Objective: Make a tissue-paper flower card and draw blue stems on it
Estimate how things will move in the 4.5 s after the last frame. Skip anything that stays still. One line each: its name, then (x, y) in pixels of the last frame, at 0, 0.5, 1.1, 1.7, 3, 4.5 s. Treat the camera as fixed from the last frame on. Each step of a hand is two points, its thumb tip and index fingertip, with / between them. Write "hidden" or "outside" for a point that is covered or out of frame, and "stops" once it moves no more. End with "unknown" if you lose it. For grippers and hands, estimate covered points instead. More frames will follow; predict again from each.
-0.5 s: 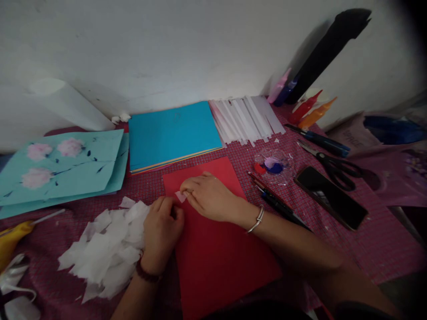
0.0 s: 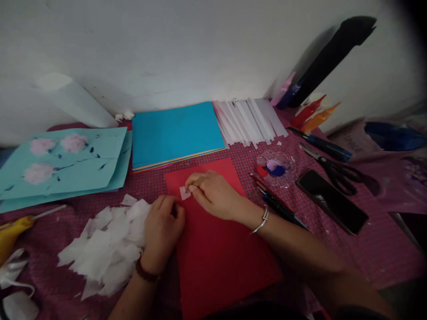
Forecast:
wooden craft stick: (198, 180) (197, 183) (210, 165) (215, 165) (216, 171) (228, 166)
small white tissue-paper square: hidden hidden hidden hidden (176, 214) (198, 196)
left hand: (176, 205)/(180, 206) (177, 205)/(180, 207) (115, 212)/(113, 207) (126, 201)/(136, 194) (176, 211)/(172, 215) (194, 194)/(191, 198)
right hand: (189, 187)/(186, 193) (187, 190)/(186, 193) (209, 162)/(204, 168) (215, 160)/(212, 165) (212, 168)/(211, 173) (223, 165)/(222, 169)

